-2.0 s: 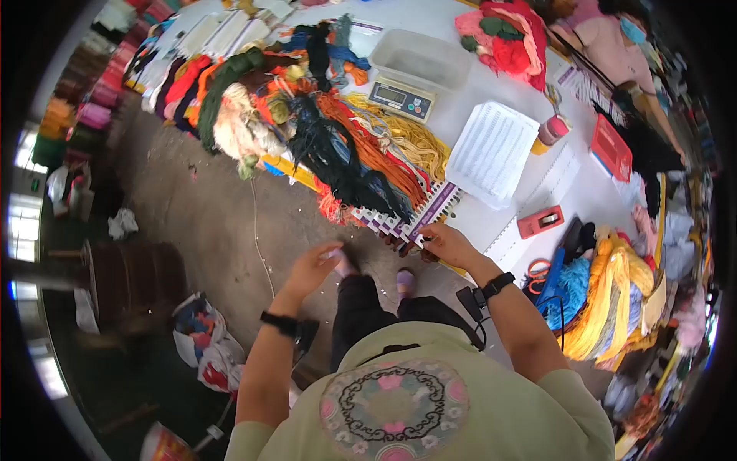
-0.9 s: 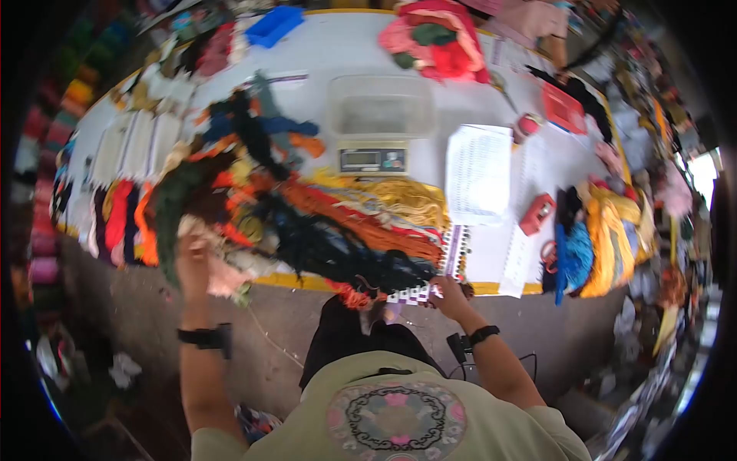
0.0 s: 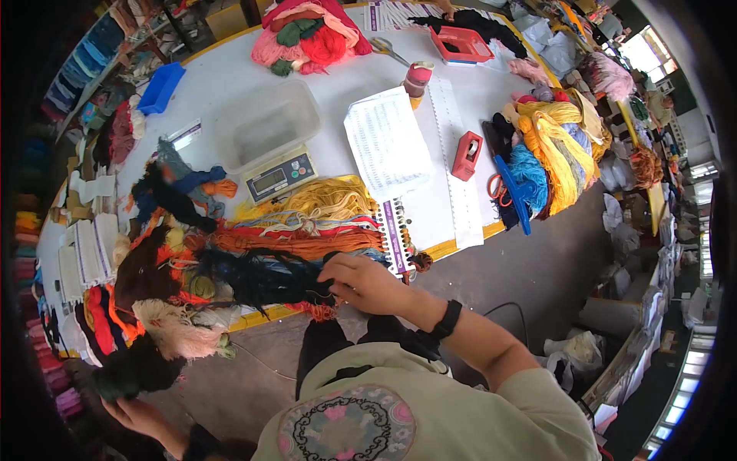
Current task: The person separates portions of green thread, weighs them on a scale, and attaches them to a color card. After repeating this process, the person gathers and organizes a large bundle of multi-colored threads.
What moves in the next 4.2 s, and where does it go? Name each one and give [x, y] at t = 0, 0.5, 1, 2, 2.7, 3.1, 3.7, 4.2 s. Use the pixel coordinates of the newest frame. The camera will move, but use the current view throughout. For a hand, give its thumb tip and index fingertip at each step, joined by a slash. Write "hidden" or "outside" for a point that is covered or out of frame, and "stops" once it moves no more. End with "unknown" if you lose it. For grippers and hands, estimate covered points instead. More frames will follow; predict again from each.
large dark green thread skein: [136, 371] [284, 327] [364, 319] [345, 326] [355, 350] [353, 356] [283, 407] [316, 379]
left hand: [113, 390]/[102, 382] [260, 348]/[253, 320] [394, 341]/[362, 306] [349, 377]/[332, 347] [376, 387]/[366, 367] outside/[378, 421] outside [368, 433]/[371, 407]
right hand: [336, 289]/[326, 278] [342, 349]/[307, 327] [408, 332]/[389, 312] [400, 305]/[377, 299] [391, 367]/[338, 329] [444, 327]/[374, 269] [370, 358]/[326, 327] [342, 386]/[320, 382]

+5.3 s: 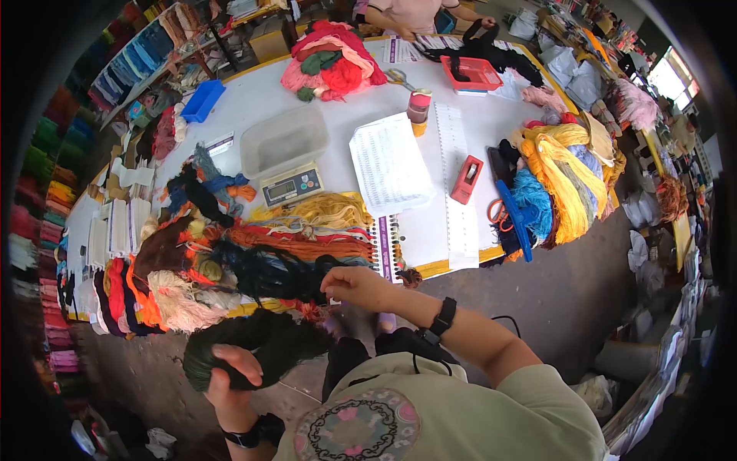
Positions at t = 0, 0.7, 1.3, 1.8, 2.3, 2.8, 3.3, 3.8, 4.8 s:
large dark green thread skein: [248, 343] [284, 347] [288, 347] [290, 342] stops
left hand: [218, 380]/[234, 346] [310, 349]/[316, 355] unknown
right hand: [327, 293]/[326, 291] [310, 329]/[307, 328] stops

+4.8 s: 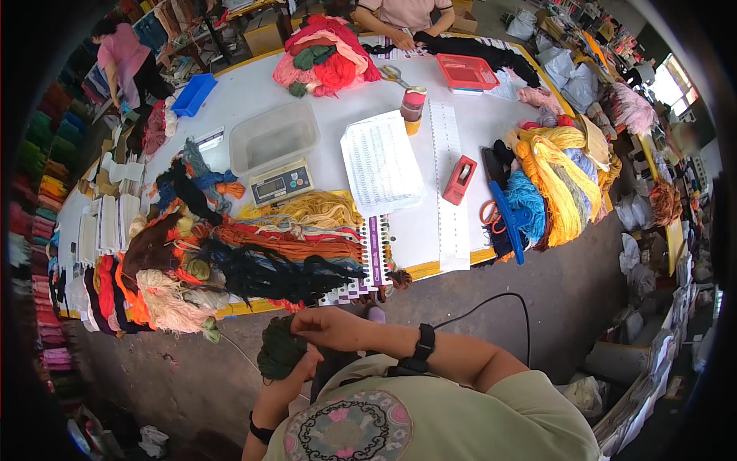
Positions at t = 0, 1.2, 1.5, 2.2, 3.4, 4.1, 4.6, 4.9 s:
large dark green thread skein: [280, 347] [281, 347] [281, 346] [279, 343] [150, 360] [160, 358] [158, 326] [169, 343]
left hand: [311, 352]/[316, 360] [313, 352]/[318, 360] [313, 350]/[317, 358] [310, 349]/[315, 356] [150, 360]/[150, 328] [167, 361]/[165, 341] [164, 333]/[175, 325] [104, 332]/[111, 337]

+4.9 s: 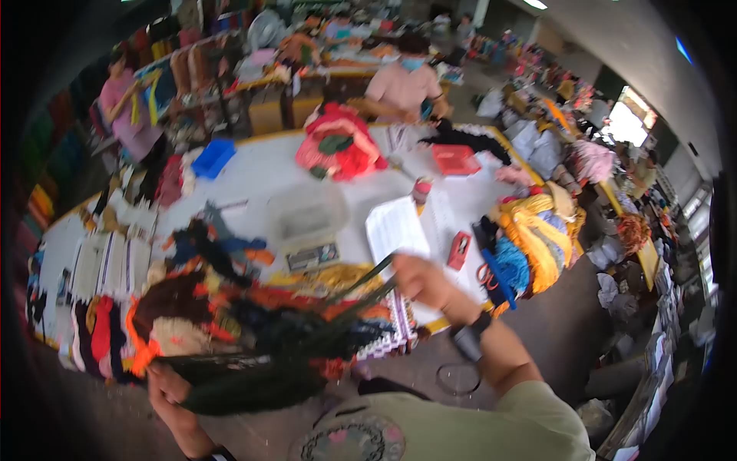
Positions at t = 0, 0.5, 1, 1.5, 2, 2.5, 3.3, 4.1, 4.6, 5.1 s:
large dark green thread skein: [236, 385] [157, 420] [170, 401] [226, 370] [237, 362] [238, 362] [228, 354] [211, 388] [221, 379] [190, 411]
small bunch of green threads: [351, 294] [444, 260] [378, 170] [300, 185] [299, 218] [299, 218] [267, 243] hidden hidden [357, 261]
left hand: [147, 368]/[158, 375] [88, 422]/[89, 418] [125, 398]/[128, 389] [192, 376]/[202, 377] [222, 363]/[232, 366] [225, 360]/[235, 364] [216, 351]/[227, 337] [211, 380]/[226, 341] [226, 367]/[233, 344] [103, 414]/[106, 411]
right hand: [399, 272]/[394, 271] [499, 209]/[499, 212] [429, 98]/[422, 106] [317, 141]/[317, 143] [326, 251]/[322, 242] [334, 247]/[328, 237] [257, 289]/[266, 284] [246, 378]/[245, 368] [249, 356]/[253, 363] [429, 190]/[428, 196]

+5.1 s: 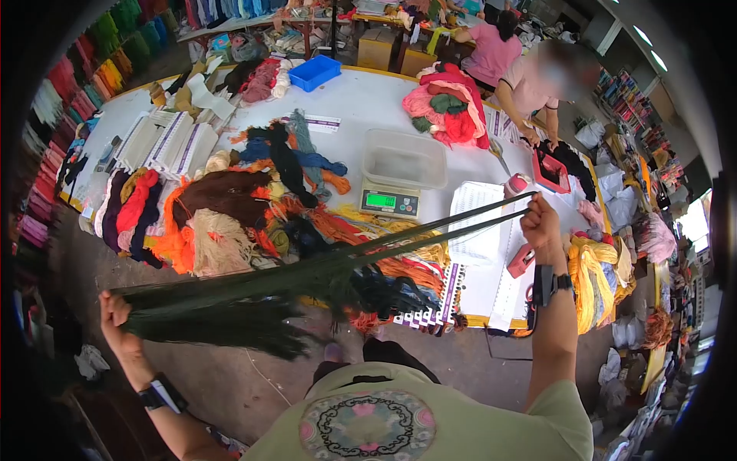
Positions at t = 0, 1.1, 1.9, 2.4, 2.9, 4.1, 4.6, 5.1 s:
large dark green thread skein: [201, 317] [245, 298] [281, 277] [287, 288] [262, 290] [231, 332] [247, 330] [276, 312]
small bunch of green threads: [443, 228] [440, 116] [406, 162] [404, 164] [378, 177] [327, 265] [306, 294] [372, 277]
left hand: [101, 295]/[105, 293] [182, 288]/[195, 283] [263, 268]/[271, 273] [270, 282]/[279, 286] [261, 274]/[280, 258] [229, 306]/[251, 305] [213, 312]/[275, 287] [302, 314]/[311, 279]
right hand: [538, 192]/[536, 198] [503, 51]/[495, 57] [427, 203]/[428, 189] [422, 205]/[420, 189] [347, 207]/[346, 216] [339, 241]/[342, 253] [315, 296]/[309, 282] [319, 310]/[324, 303]

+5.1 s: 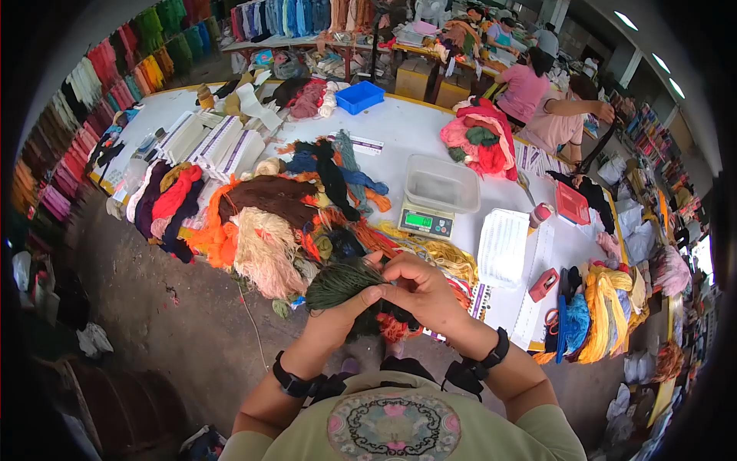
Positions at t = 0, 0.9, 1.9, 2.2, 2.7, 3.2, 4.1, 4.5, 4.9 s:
large dark green thread skein: [343, 288] [268, 310] [229, 310] [236, 305] [338, 265] [384, 258] [195, 324] [153, 339] [255, 309]
small bunch of green threads: [421, 274] [475, 268] [495, 254] [499, 256] [448, 254] [433, 241] [512, 267] [522, 253] [522, 164]
left hand: [373, 286]/[378, 262] [169, 272]/[173, 273] [161, 272]/[169, 283] [172, 272]/[184, 283] [360, 255]/[365, 263] [418, 255]/[417, 259] [130, 303]/[137, 305] [111, 307]/[120, 308] [174, 287]/[188, 281]
right hand: [381, 291]/[386, 285] [539, 250]/[538, 256] [560, 222]/[561, 229] [564, 224]/[563, 230] [435, 262]/[435, 260] [429, 262]/[439, 258] [564, 239]/[563, 242] [560, 223]/[565, 228] [579, 100]/[572, 104]

